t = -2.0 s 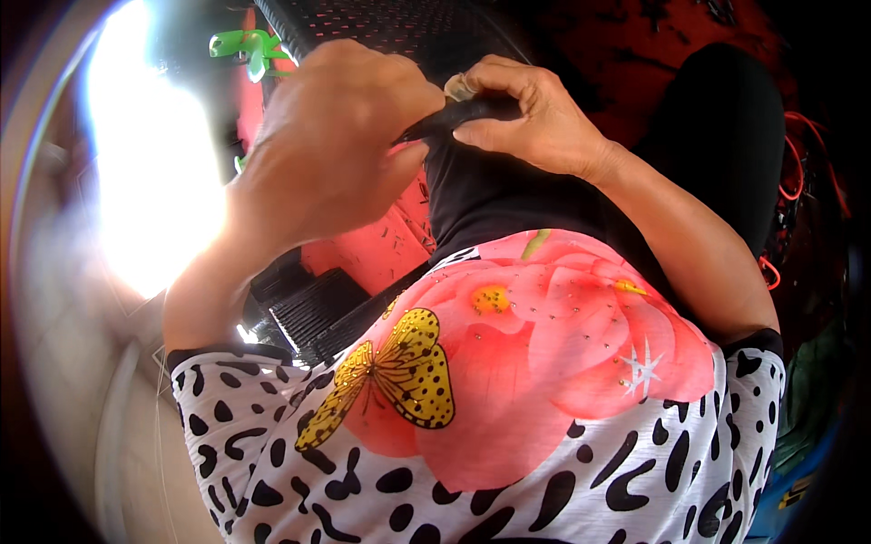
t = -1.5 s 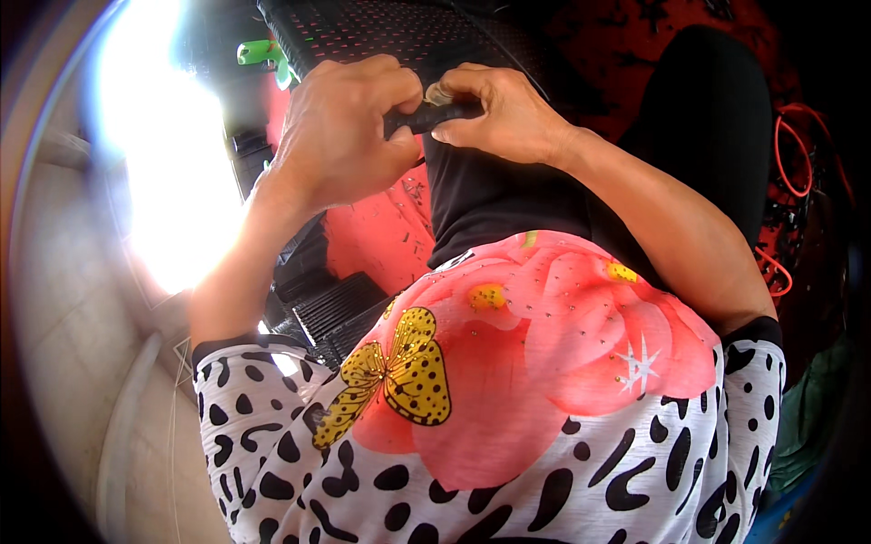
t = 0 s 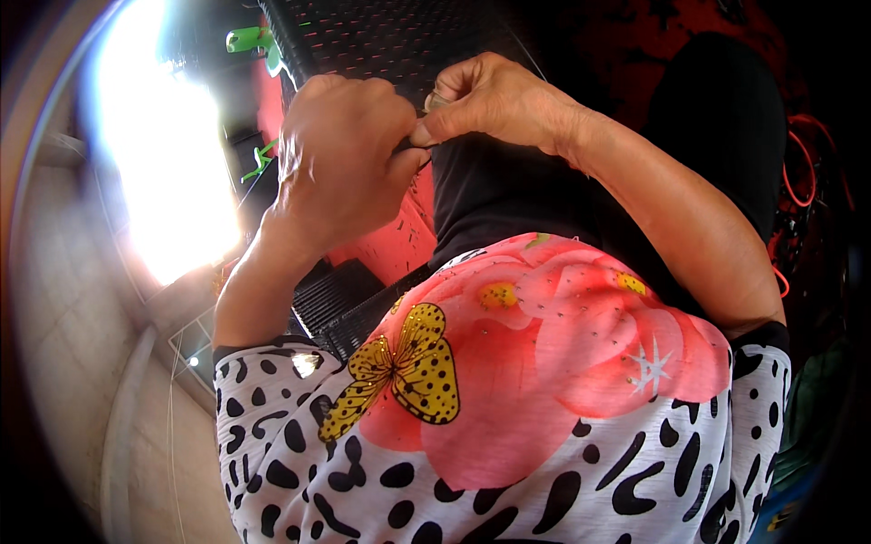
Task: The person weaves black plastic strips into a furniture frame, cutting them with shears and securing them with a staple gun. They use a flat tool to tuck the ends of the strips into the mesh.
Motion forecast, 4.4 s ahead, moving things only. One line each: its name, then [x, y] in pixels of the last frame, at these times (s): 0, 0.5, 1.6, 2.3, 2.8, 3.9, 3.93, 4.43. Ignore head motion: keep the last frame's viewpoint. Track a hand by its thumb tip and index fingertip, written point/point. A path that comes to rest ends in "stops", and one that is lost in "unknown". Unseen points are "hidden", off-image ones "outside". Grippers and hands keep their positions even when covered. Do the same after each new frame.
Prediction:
black woven furniture frame: [401, 38] [387, 60] [404, 60] [408, 56] [438, 56] outside outside hidden
black plastic strip: [408, 144] [397, 162] [406, 159] [416, 147] [400, 159] hidden hidden hidden
left hand: [405, 147]/[399, 128] [379, 169]/[393, 138] [393, 166]/[400, 144] [415, 160]/[402, 131] [409, 134]/[415, 79] outside outside outside
right hand: [418, 135]/[470, 120] [417, 145]/[463, 139] [417, 156]/[475, 138] [431, 140]/[472, 127] [448, 139]/[446, 102] [677, 18]/outside [704, 41]/[702, 20] unknown

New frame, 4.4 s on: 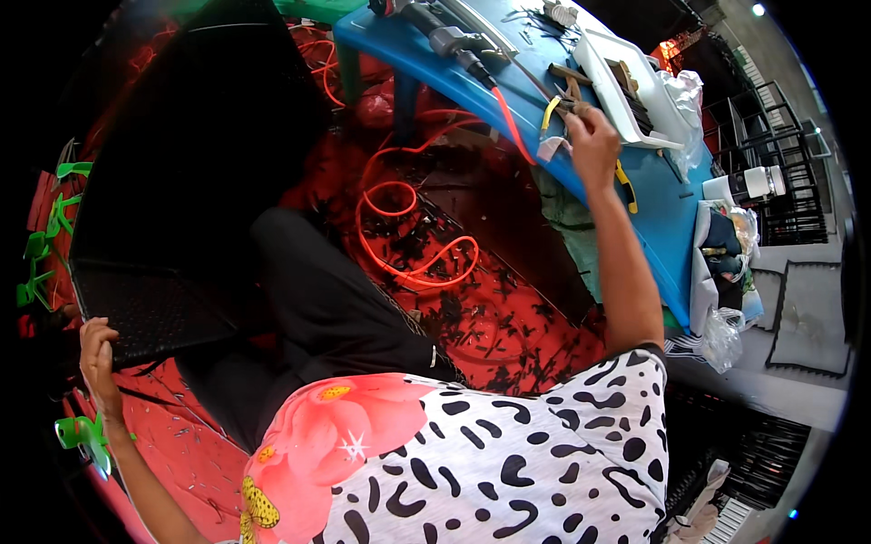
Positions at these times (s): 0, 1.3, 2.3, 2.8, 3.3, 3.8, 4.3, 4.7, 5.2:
black woven furniture frame: [184, 184] [136, 378] [141, 375] [158, 396] [160, 408] [152, 394] [142, 384] [143, 383] [163, 435]
flat pointed metal tool: [566, 112] [215, 284] [202, 437] [207, 391] [216, 406] [209, 400] [190, 399] [190, 394] [228, 438]
left hand: [101, 339]/[106, 336] [105, 408]/[102, 375] [105, 397]/[104, 366] [150, 421]/[141, 391] [157, 441]/[137, 419] [159, 434]/[128, 409] [160, 448]/[120, 428] [165, 448]/[137, 433] [202, 484]/[172, 473]
right hand: [574, 112]/[574, 108] [203, 317]/[187, 303] [179, 428]/[179, 432] [184, 384]/[190, 392] [208, 420]/[201, 416] [202, 410]/[195, 414] [189, 414]/[181, 414] [191, 405]/[186, 412] [226, 451]/[230, 453]

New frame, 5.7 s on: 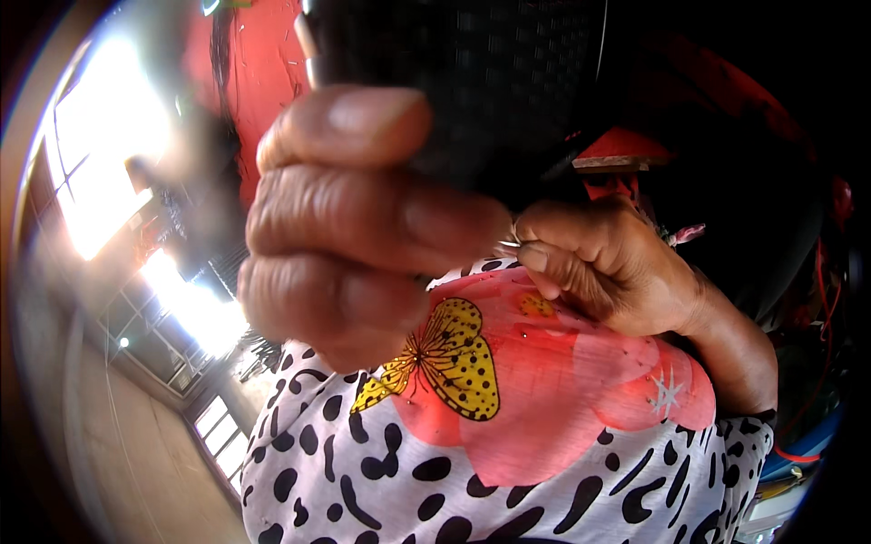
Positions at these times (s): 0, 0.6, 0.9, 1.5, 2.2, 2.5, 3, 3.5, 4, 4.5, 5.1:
black woven furniture frame: [490, 82] [404, 319] [427, 127] [221, 454] [247, 447] [249, 443] [227, 444] [285, 468] [318, 470] [309, 474] [286, 465]
flat pointed metal tool: [572, 252] [514, 306] [536, 300] [332, 448] [354, 451] [351, 433] [321, 446] [378, 466] [402, 452] [387, 441] [393, 425]
left hand: [411, 292]/[390, 257] [324, 300]/[258, 317] [249, 101]/outside [168, 434]/[155, 464] [189, 431]/[176, 461] [195, 434]/[180, 464] [182, 435]/[163, 462] [248, 457]/[236, 477] [269, 458]/[262, 485] [265, 469]/[257, 498] [240, 460]/[230, 488]
right hand: [536, 275]/[523, 265] [476, 281]/[470, 291] [505, 252]/[493, 240] [269, 432]/[275, 420] [287, 433]/[290, 419] [288, 414]/[289, 400] [264, 429]/[265, 415] [335, 453]/[339, 437] [350, 434]/[354, 425] [335, 424]/[341, 421] [328, 408]/[343, 389]

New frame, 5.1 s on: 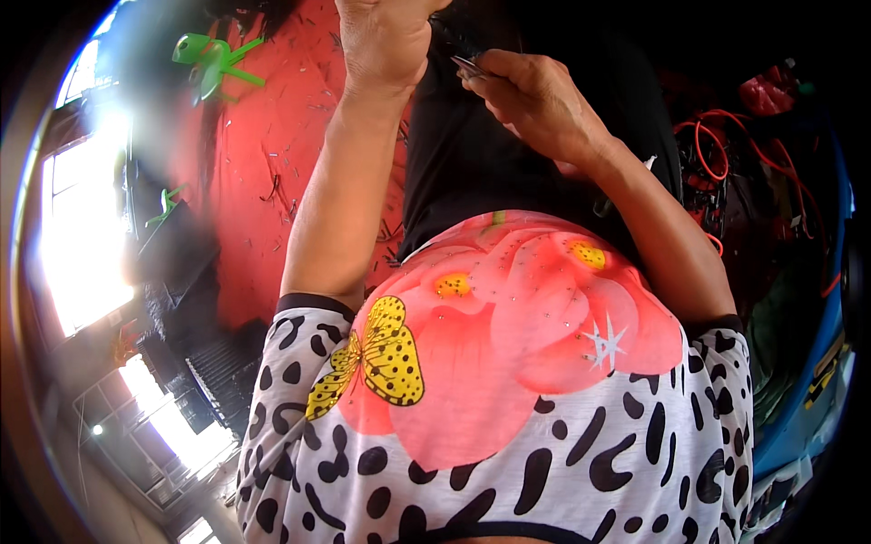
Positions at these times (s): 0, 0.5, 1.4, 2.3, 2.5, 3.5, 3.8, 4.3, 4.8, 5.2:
black woven furniture frame: [474, 22] [491, 12] [487, 26] [543, 6] [540, 9] [541, 8] [548, 5] outside outside outside
flat pointed metal tool: [524, 120] [533, 103] [552, 91] [586, 83] [583, 82] [576, 87] [578, 84] [577, 55] [573, 51] [586, 46]
left hand: outside outside [436, 18]/outside [496, 37]/[519, 8] [493, 38]/[511, 13] [512, 43]/[512, 14] [524, 39]/[518, 8] [509, 31]/[513, 3] [484, 18]/outside [507, 10]/outside
right hand: [470, 77]/[476, 83] [480, 73]/[494, 72] [502, 77]/[511, 72] [554, 68]/[556, 80] [550, 69]/[552, 84] [539, 72]/[534, 82] [540, 69]/[533, 84] [559, 52]/[556, 44] [549, 40]/[545, 46] [559, 33]/[556, 38]

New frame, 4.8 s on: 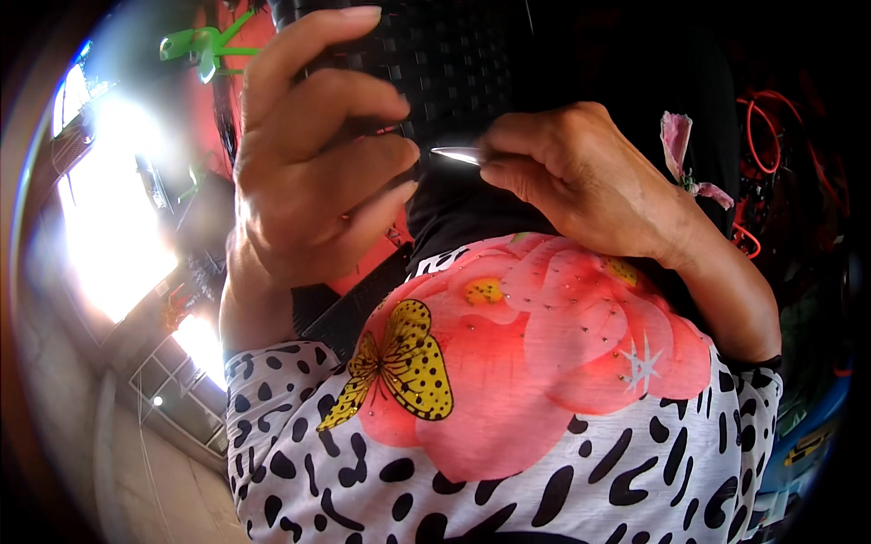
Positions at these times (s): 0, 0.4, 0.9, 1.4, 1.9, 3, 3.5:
black woven furniture frame: [449, 68] [455, 30] outside hidden hidden hidden hidden
flat pointed metal tool: [544, 174] [572, 155] [543, 129] [526, 56] [501, 42] [602, 46] [606, 19]
left hand: [383, 163]/[383, 130] [405, 164]/[400, 143] outside unknown
right hand: [499, 166]/[500, 163] [522, 142]/[522, 139] [473, 115]/[475, 124] outside outside outside outside

